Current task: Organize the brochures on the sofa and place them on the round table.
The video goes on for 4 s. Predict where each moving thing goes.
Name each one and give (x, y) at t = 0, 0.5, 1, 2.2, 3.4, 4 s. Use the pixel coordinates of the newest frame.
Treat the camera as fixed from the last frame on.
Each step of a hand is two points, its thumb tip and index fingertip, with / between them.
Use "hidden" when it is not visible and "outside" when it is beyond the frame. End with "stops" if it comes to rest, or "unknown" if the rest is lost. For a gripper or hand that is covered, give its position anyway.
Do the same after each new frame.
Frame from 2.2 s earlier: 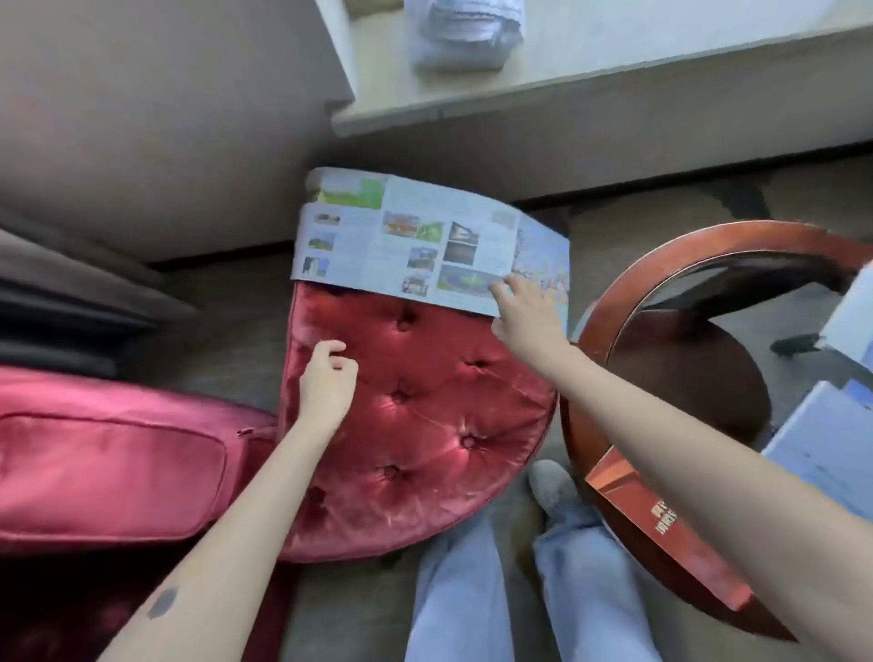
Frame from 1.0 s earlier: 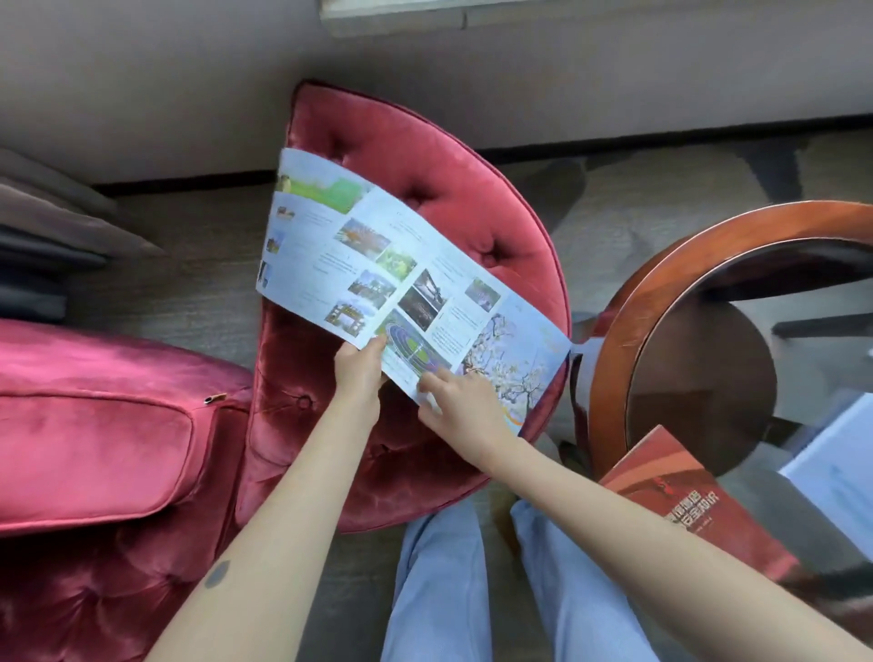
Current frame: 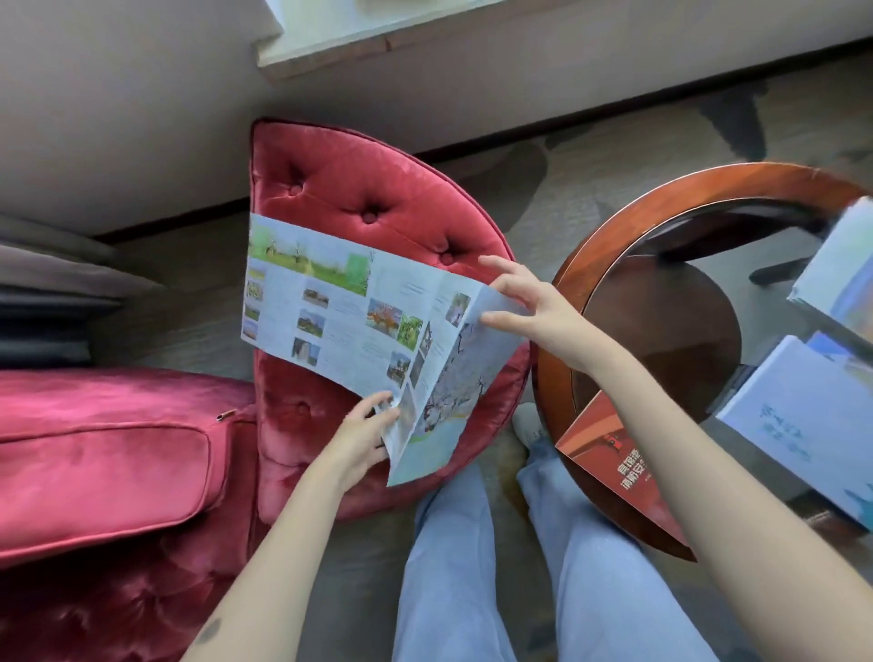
blossom-cover folding brochure: (382, 334) (387, 338) (374, 328) (415, 373) outside hidden
left hand: (397, 412)/(392, 393) (408, 431)/(413, 431) (358, 436)/(351, 421) (472, 442)/(381, 296) (557, 337)/(306, 130) unknown
right hand: (476, 317)/(479, 310) (473, 326)/(474, 295) (478, 345)/(491, 311) (472, 355)/(475, 357) unknown

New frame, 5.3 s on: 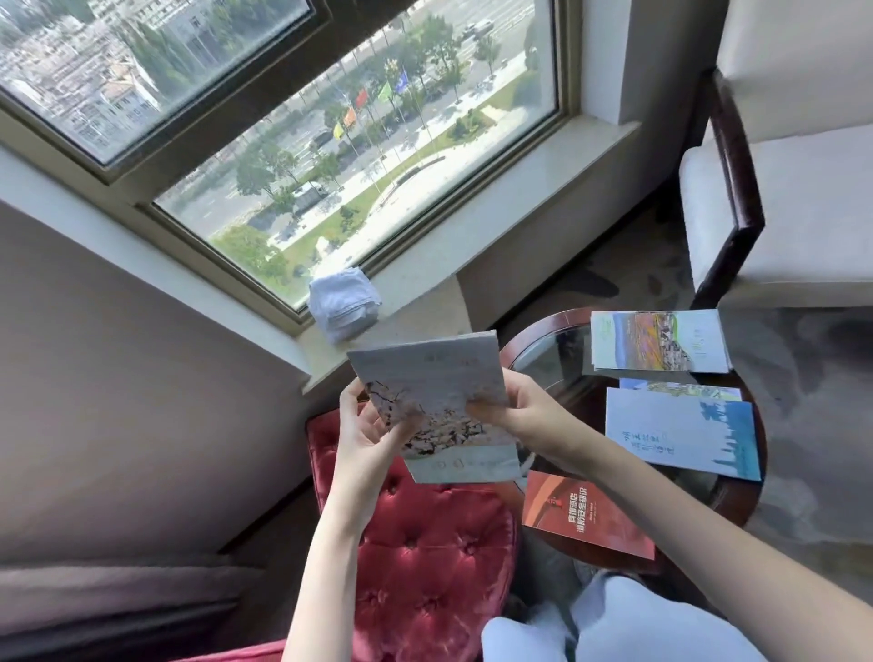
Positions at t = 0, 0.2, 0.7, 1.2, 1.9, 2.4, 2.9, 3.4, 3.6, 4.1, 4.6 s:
blossom-cover folding brochure: (436, 403) (452, 411) (455, 387) (498, 394) (640, 347) (653, 337) (654, 334) (606, 333) (570, 348) (538, 362) (536, 369)
colorful landscape-cover brochure stack: (659, 341) (659, 341) (659, 341) (659, 341) (659, 341) (640, 332) (620, 322) (599, 311) (563, 325) (537, 359) (536, 369)
left hand: (422, 411)/(388, 370) (424, 404)/(418, 380) (389, 375)/(398, 363) (425, 394)/(423, 376) (576, 360)/(575, 357) (601, 344)/(595, 344) (598, 354)/(597, 350) (604, 353)/(590, 361) (557, 363)/(548, 360) (511, 377)/(516, 376) (525, 369)/(510, 360)
right hand: (460, 406)/(445, 377) (475, 393)/(459, 354) (512, 409)/(544, 365) (582, 399)/(591, 373) (711, 321)/(710, 326) (720, 325)/(718, 323) (713, 330)/(704, 333) (670, 321)/(661, 312) (634, 342)/(626, 326) (539, 367)/(543, 329) (570, 366)/(557, 351)

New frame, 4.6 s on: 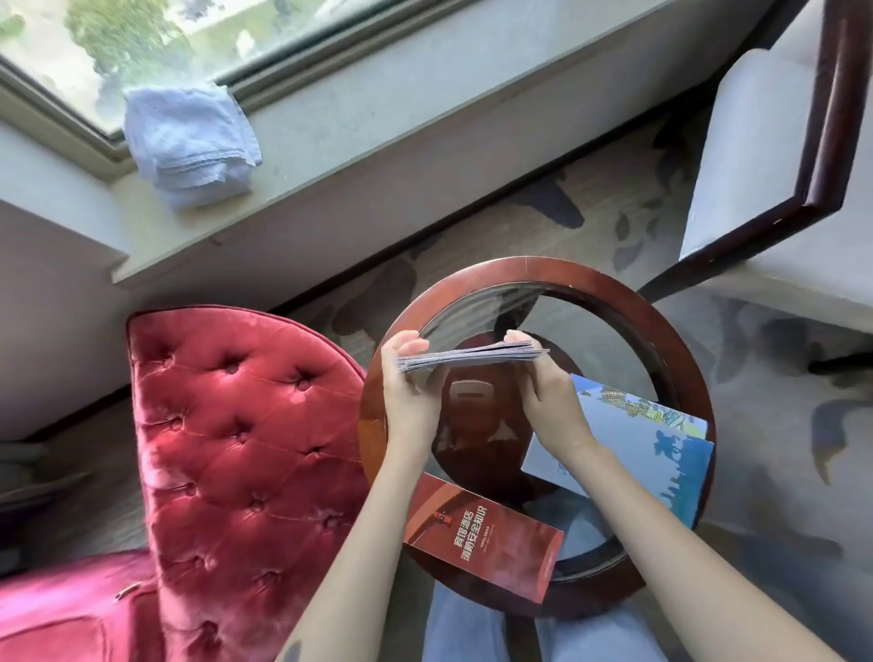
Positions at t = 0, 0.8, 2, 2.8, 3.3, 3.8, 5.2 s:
blossom-cover folding brochure: (468, 359) (464, 342) (440, 376) (443, 376) (446, 374) (439, 370) (451, 387)
colorful landscape-cover brochure stack: (468, 352) (463, 324) hidden hidden hidden hidden (440, 370)
left hand: (451, 356)/(431, 341) (443, 350)/(403, 311) (476, 357)/(462, 329) (444, 324)/(431, 295) (455, 341)/(439, 308) (485, 399)/(462, 374) (436, 410)/(420, 382)
right hand: (518, 362)/(506, 333) (516, 359)/(511, 317) (486, 363)/(480, 343) (484, 359)/(482, 346) (483, 360)/(479, 347) (481, 353)/(477, 343) (512, 368)/(498, 352)

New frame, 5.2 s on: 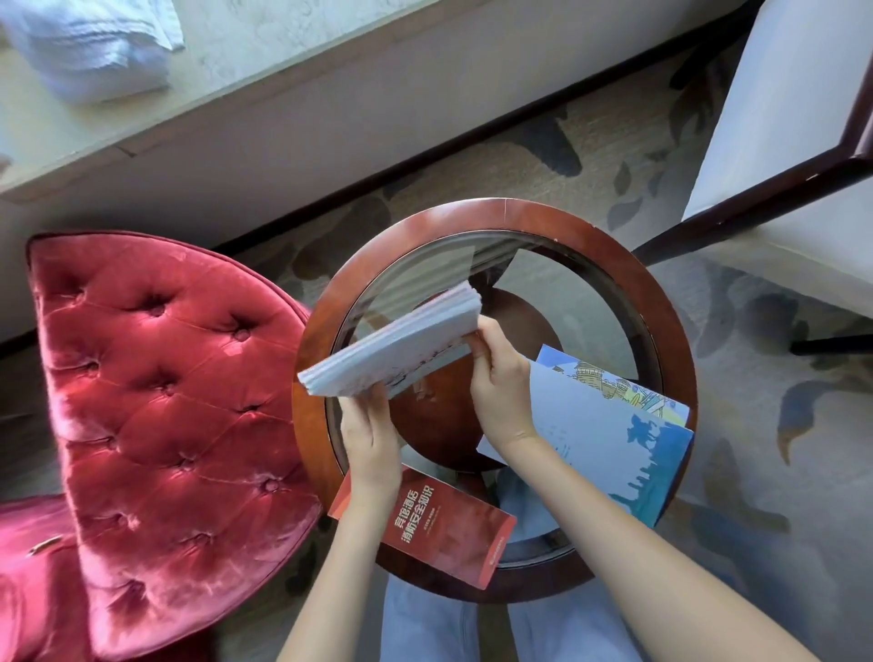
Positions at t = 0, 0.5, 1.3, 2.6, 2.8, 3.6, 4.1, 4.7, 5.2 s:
blossom-cover folding brochure: (396, 355) (336, 397) (257, 430) (381, 402) (382, 399) (510, 415) (521, 402) stops
red safety leaflet: (426, 523) (426, 523) (437, 484) (383, 419) (384, 421) (505, 443) (512, 431) stops
white-and-teal skyline brochure bundle: (593, 437) (593, 437) (593, 437) (593, 437) (585, 438) (534, 444) (543, 430) (539, 419) (546, 421)
left hand: (375, 381)/(357, 347) (291, 412)/(296, 388) (217, 448)/(219, 427) (355, 419)/(358, 405) (352, 424)/(357, 406) (477, 437)/(478, 434) (500, 425)/(467, 410) (499, 420)/(466, 399) (483, 414)/(471, 401)
right hand: (474, 336)/(457, 316) (469, 428)/(455, 417) (481, 492)/(476, 482) (480, 408)/(493, 382) (574, 408)/(611, 360) (576, 404)/(586, 401) (517, 376)/(539, 334) (516, 370)/(541, 330) (480, 390)/(480, 348)

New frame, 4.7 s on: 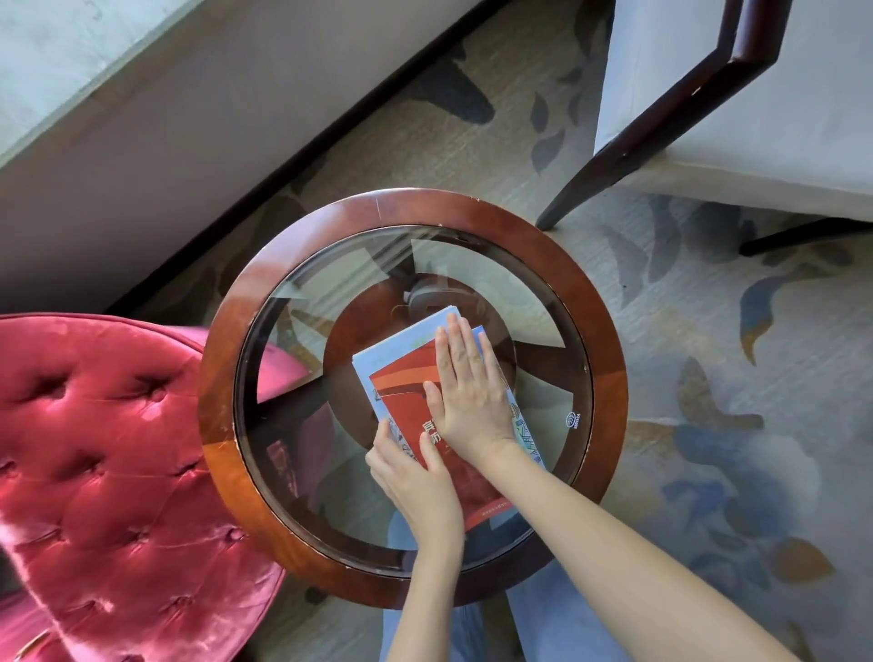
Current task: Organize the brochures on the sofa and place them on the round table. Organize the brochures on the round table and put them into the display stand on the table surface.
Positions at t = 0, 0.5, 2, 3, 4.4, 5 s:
blossom-cover folding brochure: (439, 399) (440, 405) (456, 430) (710, 277) hidden hidden
red safety leaflet: (443, 430) (440, 435) (465, 459) (706, 413) hidden hidden
white-and-teal skyline brochure bundle: (471, 416) (475, 419) (472, 452) (747, 454) hidden hidden
left hand: (424, 432)/(388, 418) (404, 433)/(391, 420) (432, 437)/(414, 436) (587, 301)/(538, 269) unknown
right hand: (432, 375)/(450, 326) (395, 408)/(389, 362) (504, 414)/(522, 388) outside unknown

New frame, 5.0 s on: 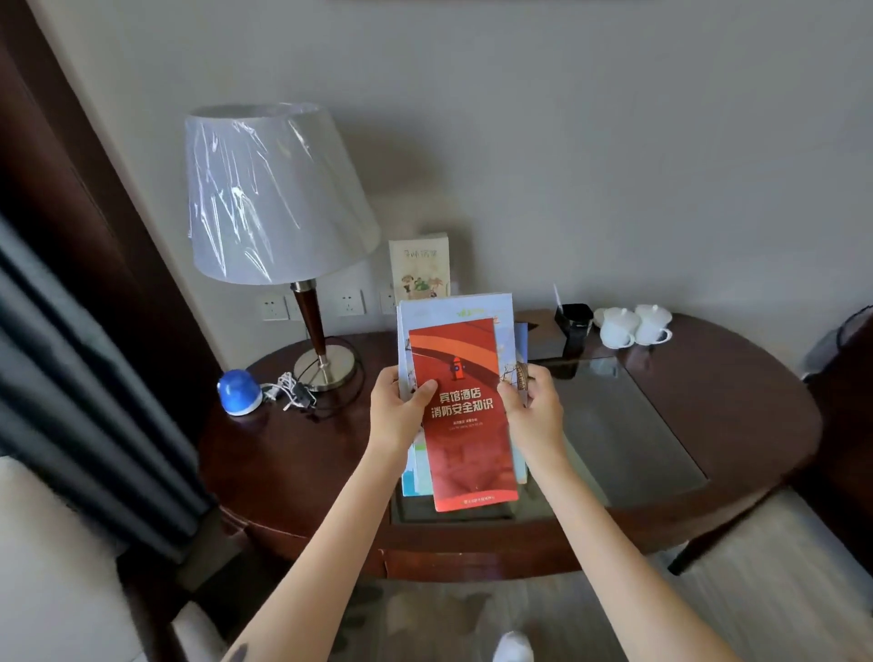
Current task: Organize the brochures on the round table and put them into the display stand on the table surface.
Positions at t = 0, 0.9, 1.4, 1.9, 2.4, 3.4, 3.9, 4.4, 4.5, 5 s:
blossom-cover folding brochure: (461, 389) (445, 402) (442, 405) (444, 406) (452, 415) (525, 406) stops
red safety leaflet: (464, 412) (449, 410) (444, 411) (447, 413) (453, 422) (526, 412) stops
white-and-teal skyline brochure bundle: (461, 407) (445, 405) (442, 406) (445, 406) (446, 407) (448, 408) (448, 408) (438, 414) (435, 395) (434, 263)
left hand: (431, 380)/(418, 376) (426, 392)/(407, 385) (422, 396)/(407, 386) (429, 394)/(413, 394) (429, 401)/(413, 400) (473, 384)/(472, 377) (420, 406)/(395, 405) (409, 411)/(413, 409) (408, 394)/(413, 390) (408, 271)/(403, 268)
right hand: (501, 381)/(507, 371) (465, 389)/(467, 391) (463, 394)/(467, 397) (468, 389)/(474, 385) (470, 408)/(477, 399) (544, 388)/(550, 381) (466, 394)/(483, 388) (464, 397)/(464, 409) (462, 384)/(462, 390) (461, 265)/(461, 266)

